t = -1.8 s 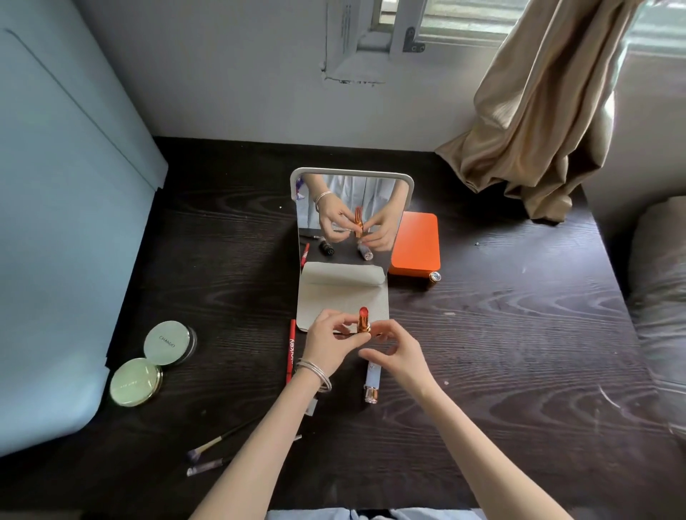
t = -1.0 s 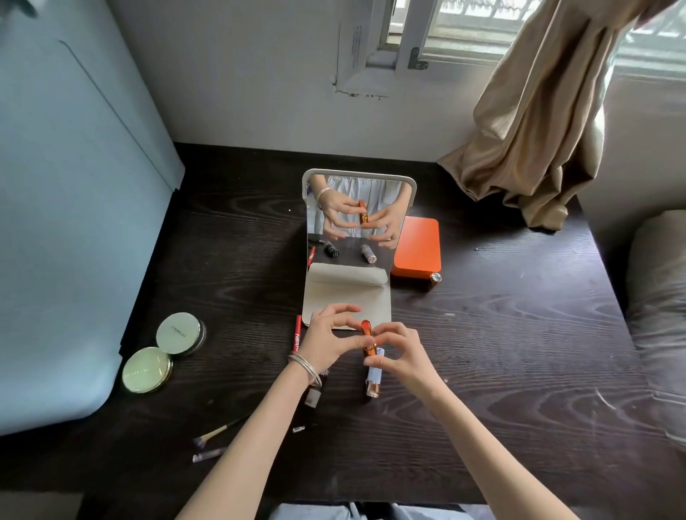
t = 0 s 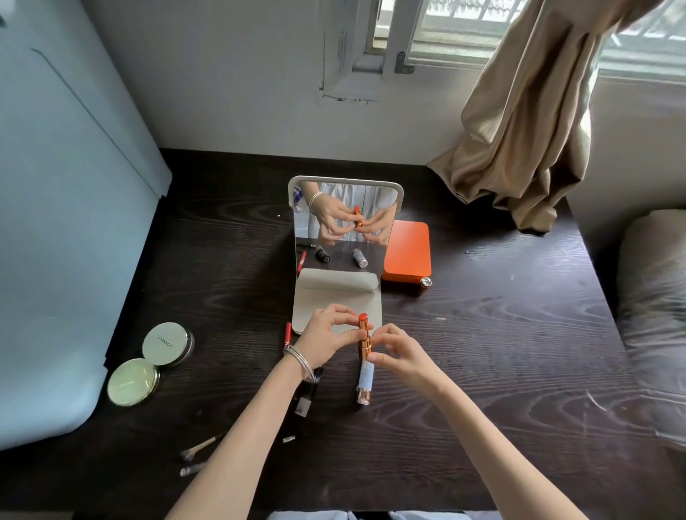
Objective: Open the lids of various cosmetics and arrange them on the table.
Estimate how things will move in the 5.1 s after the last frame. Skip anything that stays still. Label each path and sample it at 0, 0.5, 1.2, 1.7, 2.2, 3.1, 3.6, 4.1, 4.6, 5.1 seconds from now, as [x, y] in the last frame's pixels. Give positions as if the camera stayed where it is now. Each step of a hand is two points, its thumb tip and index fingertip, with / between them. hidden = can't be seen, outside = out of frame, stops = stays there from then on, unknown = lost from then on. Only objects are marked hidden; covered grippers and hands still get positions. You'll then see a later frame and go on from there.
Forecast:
gold lipstick with orange-red bullet: [366, 336] [375, 323] [394, 291] [394, 288] [391, 281] stops
rose-gold lipstick: [363, 396] [363, 396] [363, 396] [363, 396] [363, 396] [364, 395] [368, 378] [381, 351] [418, 347] [403, 339]
lavender lipstick cap: [367, 374] [367, 374] [367, 374] [367, 374] [367, 374] [366, 369] [360, 353] [354, 349] [309, 337] [344, 338]
left hand: [366, 331]/[371, 323] [376, 320]/[374, 312] [383, 299]/[387, 294] [370, 306]/[382, 292] [374, 307]/[382, 285] [351, 380]/[358, 367] [346, 357]/[349, 340] [355, 354]/[354, 340] [313, 345]/[312, 329] [348, 349]/[344, 332]
right hand: [361, 356]/[359, 349] [376, 339]/[374, 328] [387, 305]/[389, 297] [392, 299]/[392, 291] [392, 293]/[392, 280] [364, 383]/[371, 371] [364, 375]/[359, 346] [370, 356]/[372, 344] [422, 351]/[424, 340] [408, 348]/[410, 345]

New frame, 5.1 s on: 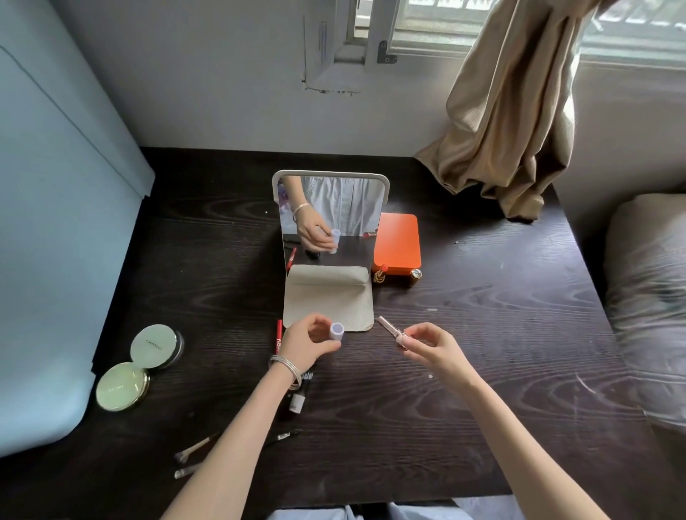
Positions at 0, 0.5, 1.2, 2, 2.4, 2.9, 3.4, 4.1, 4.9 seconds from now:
rose-gold lipstick: [394, 331] [383, 339] [358, 318] [357, 315] [358, 313] [362, 314] [380, 302] [380, 291] [380, 293]
lavender lipstick cap: [336, 332] [347, 346] stops
left hand: [340, 343]/[335, 327] [353, 356]/[349, 341] [361, 315]/[357, 307] [357, 304]/[357, 298] [358, 303]/[360, 297] [361, 304]/[366, 298] [376, 308]/[373, 293] [376, 296]/[372, 294] [355, 303]/[361, 298]
right hand: [400, 340]/[401, 337] [379, 360]/[380, 344] [357, 332]/[356, 318] [364, 321]/[354, 317] [366, 324]/[356, 316] [365, 326]/[360, 313] [377, 315]/[377, 301] [380, 299]/[382, 289] [384, 315]/[392, 301]

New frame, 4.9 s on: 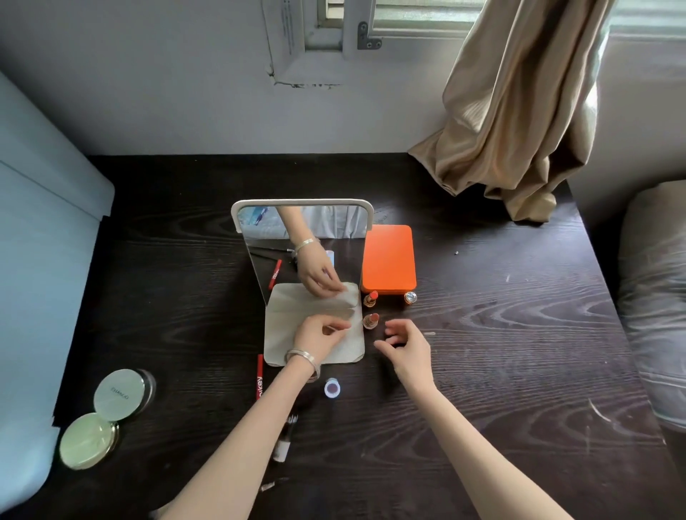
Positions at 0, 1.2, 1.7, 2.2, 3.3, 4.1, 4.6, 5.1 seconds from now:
lavender lipstick cap: [332, 388] [411, 338] [409, 323] stops
red lipstick with gray base: [281, 451] [281, 451] [281, 451] [281, 451] hidden [321, 419] [346, 397] [377, 378]
black lipstick cap: [289, 427] [289, 427] [289, 427] [289, 427] [289, 427] [309, 395] [320, 401] [305, 388]
left hand: [343, 332]/[349, 325] [400, 347]/[402, 335] [398, 330]/[399, 319] [400, 336]/[397, 323] [316, 407]/[316, 391] [309, 416]/[301, 389] [318, 408]/[323, 389] [304, 397]/[307, 383]
right hand: [375, 345]/[383, 329] [407, 346]/[409, 334] [408, 332]/[409, 320] [408, 334]/[409, 320] [366, 408]/[369, 387] [308, 434]/[309, 418] [336, 406]/[336, 396] [375, 389]/[375, 378]

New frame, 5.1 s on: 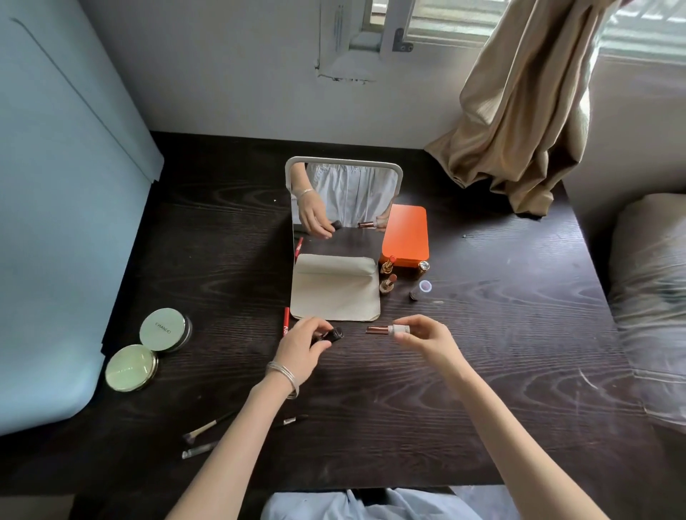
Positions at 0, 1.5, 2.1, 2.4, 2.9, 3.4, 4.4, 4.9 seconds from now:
red lipstick with gray base: [393, 330] [373, 325] [372, 324] [372, 323] [383, 312] [394, 306] [389, 308] [388, 307]
black lipstick cap: [328, 336] [352, 349] stops
left hand: [329, 340]/[331, 329] [376, 327]/[367, 315] [371, 318]/[370, 308] [371, 314]/[371, 305] [387, 309]/[386, 297] [390, 310]/[389, 304] [383, 311]/[383, 305] [340, 320]/[352, 316]
right hand: [393, 333]/[393, 325] [381, 332]/[367, 332] [378, 331]/[367, 333] [375, 332]/[368, 323] [378, 330]/[381, 317] [389, 317]/[394, 308] [383, 317]/[384, 307] [384, 337]/[391, 326]

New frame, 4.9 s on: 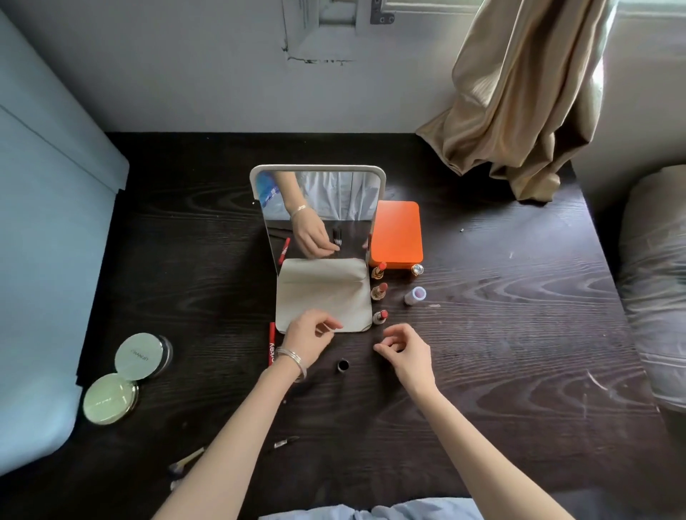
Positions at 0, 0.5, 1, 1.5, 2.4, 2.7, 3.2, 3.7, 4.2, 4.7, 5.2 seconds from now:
black lipstick cap: [343, 367] [351, 365] [404, 346] [419, 325] [417, 319] stops
left hand: [329, 334]/[341, 328] [347, 374]/[346, 363] [399, 354]/[398, 344] [414, 335]/[412, 323] [411, 326]/[409, 317] [411, 328]/[410, 319] [411, 330]/[410, 320] [411, 332]/[408, 322] [384, 356]/[380, 346] [278, 394]/[274, 381] [231, 399]/[228, 387]
right hand: [376, 349]/[384, 337] [348, 374]/[348, 364] [403, 356]/[403, 343] [422, 334]/[418, 320] [420, 326]/[416, 315] [419, 327]/[417, 318] [419, 328]/[416, 318] [418, 332]/[418, 316] [401, 365]/[405, 349] [297, 406]/[299, 390] [257, 408]/[256, 396]

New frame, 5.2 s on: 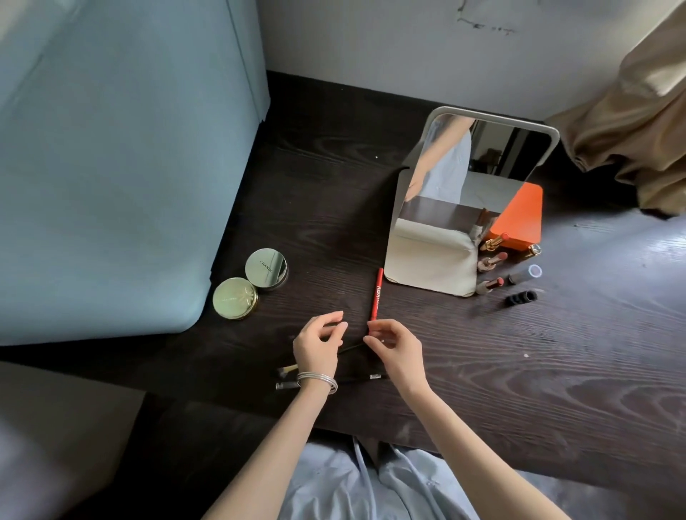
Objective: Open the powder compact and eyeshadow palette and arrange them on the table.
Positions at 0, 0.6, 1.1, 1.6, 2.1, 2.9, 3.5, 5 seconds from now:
round powder jar with mirrored lid: [267, 269] [267, 269] [269, 266] [382, 297] [448, 333] [454, 343] [466, 332] [460, 319]
left hand: [343, 324]/[342, 313] [292, 317]/[287, 306] [288, 279]/[268, 250] [394, 307]/[377, 270] [452, 352]/[453, 303] [464, 362]/[454, 318] [463, 342]/[460, 313] [454, 335]/[470, 298]
right hand: [366, 338]/[367, 327] [330, 319]/[330, 310] [334, 311]/[333, 303] [381, 318]/[393, 294] [437, 356]/[455, 318] [449, 365]/[453, 331] [464, 352]/[466, 314] [464, 333]/[459, 297]

